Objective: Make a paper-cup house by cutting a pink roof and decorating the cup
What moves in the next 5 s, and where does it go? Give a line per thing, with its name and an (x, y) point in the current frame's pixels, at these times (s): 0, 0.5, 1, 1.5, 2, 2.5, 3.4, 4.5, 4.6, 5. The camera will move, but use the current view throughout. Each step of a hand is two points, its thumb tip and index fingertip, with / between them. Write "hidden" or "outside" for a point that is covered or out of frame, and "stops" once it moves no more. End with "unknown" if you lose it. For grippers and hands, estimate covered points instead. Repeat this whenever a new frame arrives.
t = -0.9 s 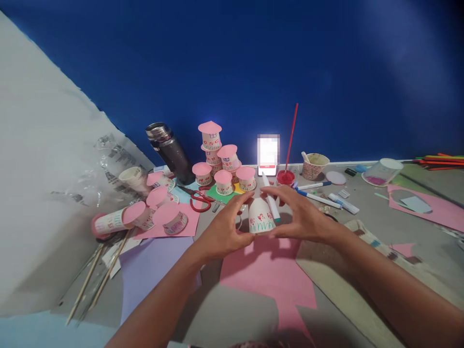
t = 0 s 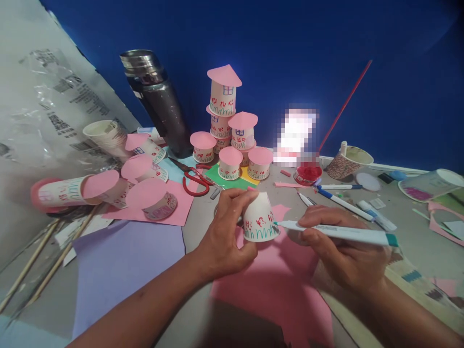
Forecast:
decorated white paper cup: (260, 217) (259, 221) (259, 220) (261, 224) (261, 226) (263, 224) (270, 223) (275, 217) (275, 218) (271, 224)
white marker with green end: (338, 233) (337, 247) (335, 255) (330, 257) (331, 258) (333, 257) (346, 241) (319, 207) (306, 204) (293, 211)
left hand: (248, 236)/(263, 196) (248, 242)/(266, 198) (247, 242)/(268, 198) (249, 246)/(273, 201) (251, 248)/(273, 202) (251, 246)/(273, 202) (251, 238)/(266, 199) (267, 245)/(257, 190) (272, 250)/(259, 191) (270, 255)/(262, 193)
right hand: (301, 229)/(299, 227) (295, 242)/(294, 238) (295, 248)/(291, 244) (291, 249)/(286, 249) (290, 248)/(288, 252) (296, 244)/(292, 252) (307, 233)/(304, 240) (287, 248)/(295, 185) (283, 257)/(289, 188) (272, 253)/(276, 198)

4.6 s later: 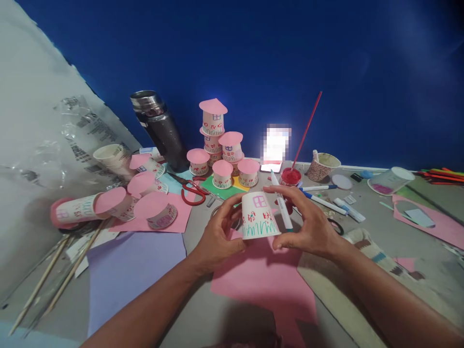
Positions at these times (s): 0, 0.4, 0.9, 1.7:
decorated white paper cup: (259, 216) (257, 221) (258, 222) (247, 220)
white marker with green end: (281, 202) (274, 209) (274, 208) (304, 216)
left hand: (258, 242)/(246, 195) (257, 246)/(248, 196) (252, 245)/(254, 204) (243, 237)/(247, 203)
right hand: (266, 245)/(268, 190) (260, 246)/(259, 199) (263, 248)/(261, 198) (285, 216)/(288, 216)

